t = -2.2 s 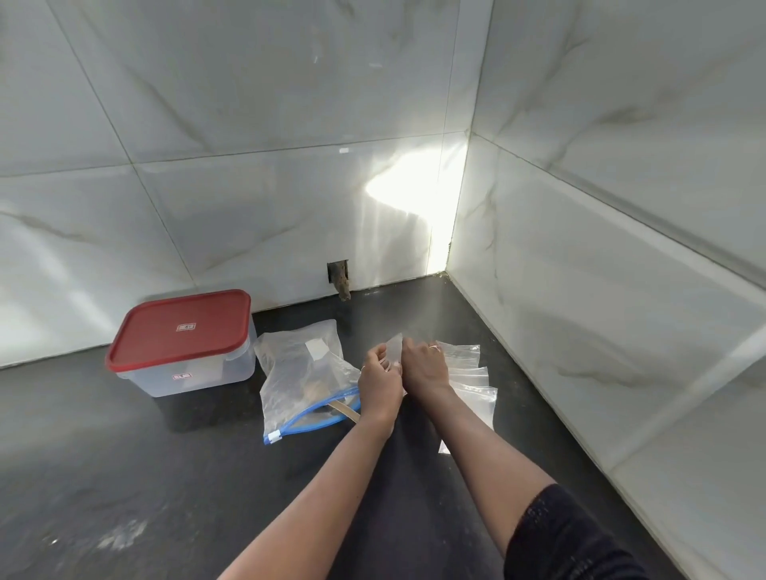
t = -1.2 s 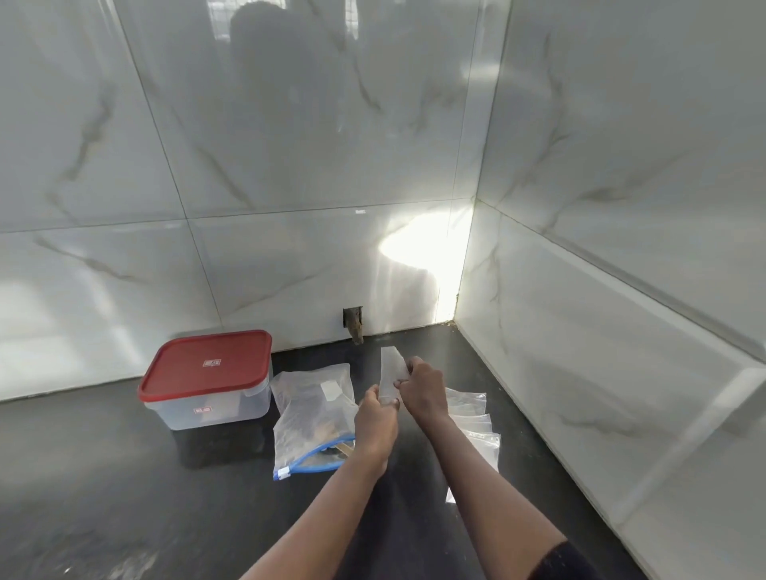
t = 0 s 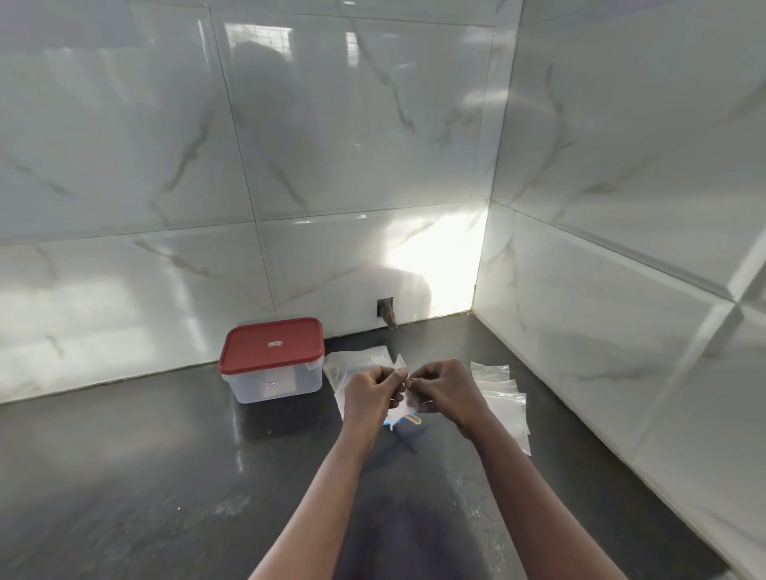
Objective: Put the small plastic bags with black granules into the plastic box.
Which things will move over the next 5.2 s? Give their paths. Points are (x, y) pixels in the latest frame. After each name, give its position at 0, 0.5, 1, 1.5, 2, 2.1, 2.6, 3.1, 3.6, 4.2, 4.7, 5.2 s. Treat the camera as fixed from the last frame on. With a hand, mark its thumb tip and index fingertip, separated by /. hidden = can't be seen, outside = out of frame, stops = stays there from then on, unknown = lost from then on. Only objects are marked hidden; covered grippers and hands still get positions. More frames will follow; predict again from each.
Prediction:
small clear plastic bag: (401, 385) (418, 380) (423, 364) (423, 376) (406, 392) (406, 392) (416, 377) (384, 359) (379, 366) (353, 342) (352, 337) (377, 332)
large clear bag with blue zipper: (351, 372) (351, 372) (351, 372) (351, 372) (351, 372) (351, 372) (351, 372) (351, 372) (395, 377) (383, 345) (387, 340) (401, 342)
small wooden spoon: (410, 417) (410, 417) (410, 417) (410, 417) (410, 417) (410, 417) (410, 417) (410, 417) (393, 404) hidden hidden hidden
left hand: (403, 370)/(406, 385) (413, 362)/(418, 371) (430, 348)/(424, 363) (419, 367)/(420, 375) (422, 368)/(407, 371) (422, 370)/(411, 360) (436, 405)/(422, 355) (401, 375)/(383, 338) (387, 381)/(377, 348) (366, 352)/(352, 329) (356, 344)/(343, 325) (385, 335)/(373, 310)
right hand: (407, 383)/(405, 387) (426, 363)/(423, 372) (430, 368)/(431, 358) (433, 369)/(425, 366) (418, 382)/(409, 373) (422, 376)/(406, 368) (414, 384)/(405, 375) (420, 371)/(410, 369) (408, 409)/(407, 409) (402, 344)/(392, 344) (414, 356)/(404, 365) (383, 351)/(379, 357)

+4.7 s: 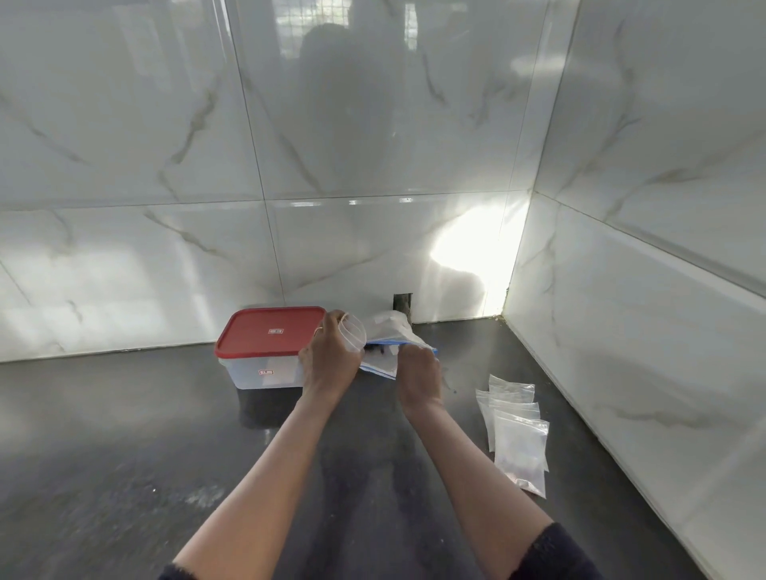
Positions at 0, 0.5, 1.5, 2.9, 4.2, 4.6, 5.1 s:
small clear plastic bag: (349, 334) (376, 331) (368, 333) (359, 332) (359, 345) stops
large clear bag with blue zipper: (385, 341) (402, 345) (404, 362) (397, 354) (397, 356) (394, 353) (393, 348)
small wooden spoon: hidden hidden (384, 374) hidden hidden (382, 365) (378, 358)
left hand: (353, 341)/(341, 319) (384, 336)/(375, 306) (385, 347)/(367, 319) (375, 339)/(359, 320) (380, 350)/(358, 332) stops
right hand: (417, 362)/(405, 371) (383, 353)/(380, 359) (398, 391)/(387, 384) (384, 371)/(385, 368) (381, 377)/(370, 370) (408, 372)/(400, 370) (398, 366)/(390, 365)

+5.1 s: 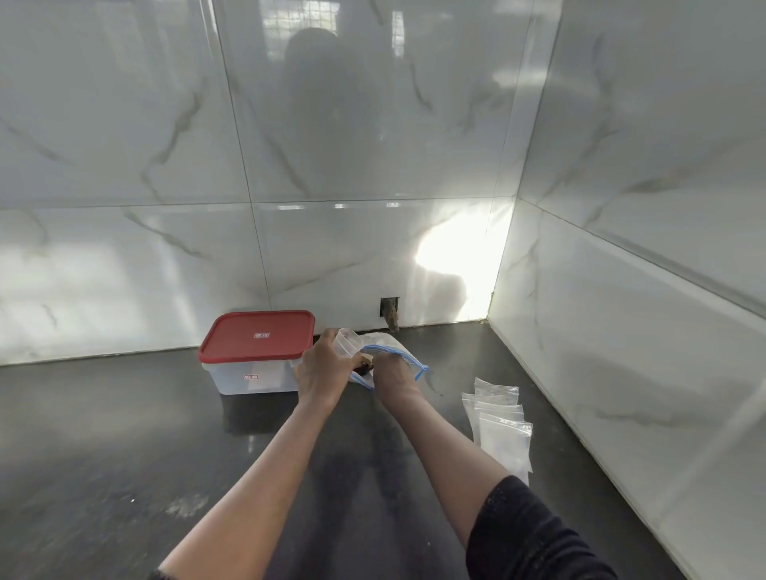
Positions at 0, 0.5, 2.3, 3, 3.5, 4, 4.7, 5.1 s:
small clear plastic bag: (346, 344) (337, 346) (326, 348) (337, 345) (351, 345) (352, 348) (342, 342) (344, 349)
large clear bag with blue zipper: (381, 352) (373, 356) (367, 363) (372, 354) (387, 354) (389, 358) (377, 352) (379, 354)
small wooden spoon: (365, 361) (360, 362) (345, 373) (374, 370) (411, 363) (380, 329) (390, 351) (367, 365)
left hand: (363, 350)/(343, 333) (351, 351)/(336, 334) (342, 355)/(325, 344) (353, 350)/(333, 339) (369, 357)/(348, 335) (371, 360)/(349, 335) (356, 347)/(337, 330) (360, 353)/(340, 339)
right hand: (385, 370)/(378, 369) (374, 367)/(372, 365) (360, 368)/(350, 362) (393, 364)/(387, 369) (460, 349)/(440, 353) (415, 319)/(395, 319) (414, 355)/(402, 358) (386, 381)/(374, 373)

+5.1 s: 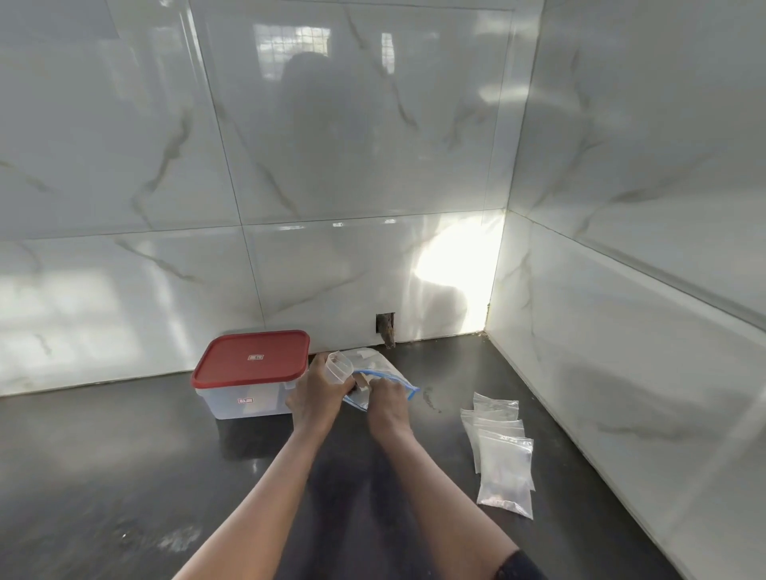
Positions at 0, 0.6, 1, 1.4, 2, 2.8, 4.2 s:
small clear plastic bag: (337, 368) (338, 372) (347, 378) (354, 371) (336, 360) (329, 362) (337, 368)
small wooden spoon: (363, 384) (369, 387) (373, 389) (378, 390) (394, 362) (361, 343) hidden
left hand: (354, 372)/(334, 359) (352, 379)/(333, 358) (359, 386)/(344, 369) (367, 375)/(346, 361) (351, 364)/(330, 349) (345, 367)/(319, 346) (350, 370)/(331, 355)
right hand: (382, 399)/(370, 392) (364, 395)/(355, 393) (368, 412)/(364, 403) (388, 394)/(383, 387) (435, 356)/(425, 355) (399, 334)/(380, 335) (377, 390)/(368, 390)

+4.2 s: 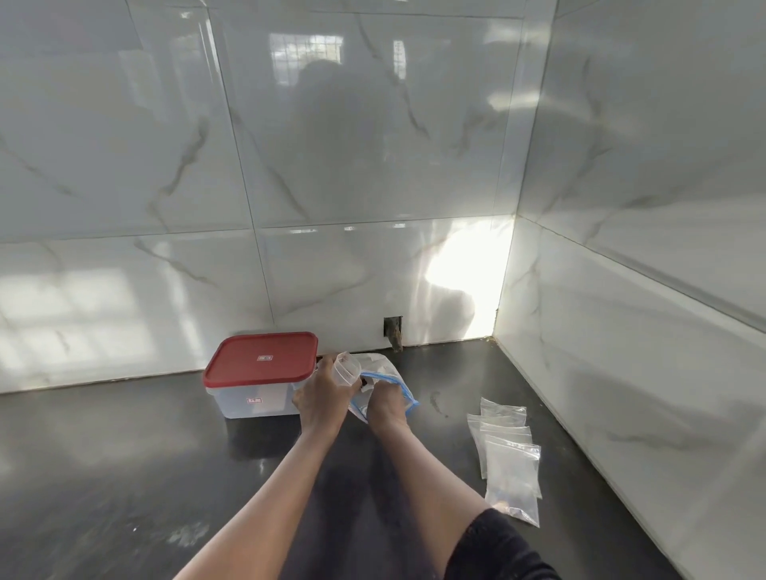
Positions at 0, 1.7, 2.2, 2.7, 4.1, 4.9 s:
small clear plastic bag: (345, 371) (324, 370) (336, 367) (343, 364) (326, 357) (324, 369)
large clear bag with blue zipper: (378, 378) (360, 378) (370, 376) (373, 373) (372, 372) (362, 367)
small wooden spoon: hidden hidden hidden (378, 388) (365, 337) hidden
left hand: (358, 373)/(339, 358) (343, 370)/(322, 354) (347, 369)/(328, 354) (356, 366)/(336, 356) (340, 361)/(318, 349) (343, 369)/(322, 357)
right hand: (384, 394)/(376, 393) (340, 387)/(335, 390) (356, 383)/(352, 382) (401, 387)/(388, 388) (398, 324)/(384, 335) (352, 388)/(349, 388)

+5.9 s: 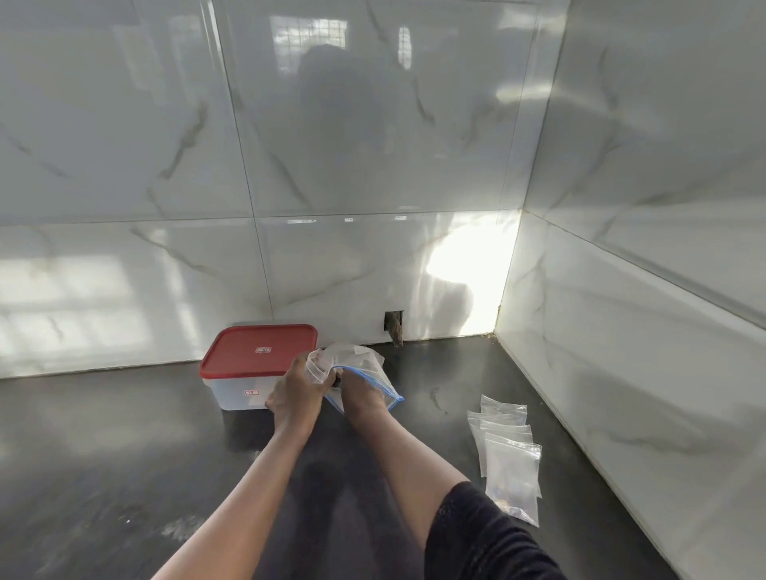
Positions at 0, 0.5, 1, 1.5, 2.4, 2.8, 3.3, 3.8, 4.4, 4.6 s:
small clear plastic bag: (317, 367) (320, 365) (318, 366) (310, 368) (329, 362) (333, 358) (342, 366) (336, 366) (329, 400) (324, 416)
large clear bag with blue zipper: (359, 368) (361, 369) (355, 371) (352, 372) (365, 367) (371, 366) (385, 376) (378, 375) (363, 390) (360, 395)
small wooden spoon: hidden hidden hidden hidden (369, 383) (408, 370) (375, 349) (380, 339) (420, 407) (417, 417)
left hand: (334, 366)/(312, 357) (335, 365)/(314, 355) (334, 368)/(314, 361) (328, 368)/(306, 359) (344, 362)/(319, 357) (347, 364)/(324, 355) (355, 368)/(334, 354) (345, 370)/(328, 358) (344, 415)/(321, 386) (340, 430)/(318, 398)
right hand: (342, 389)/(341, 380) (363, 389)/(359, 385) (359, 389)/(364, 386) (342, 384)/(333, 389) (391, 383)/(379, 384) (452, 362)/(439, 364) (410, 344)/(385, 347) (418, 340)/(397, 334) (427, 445)/(421, 402) (425, 450)/(421, 412)

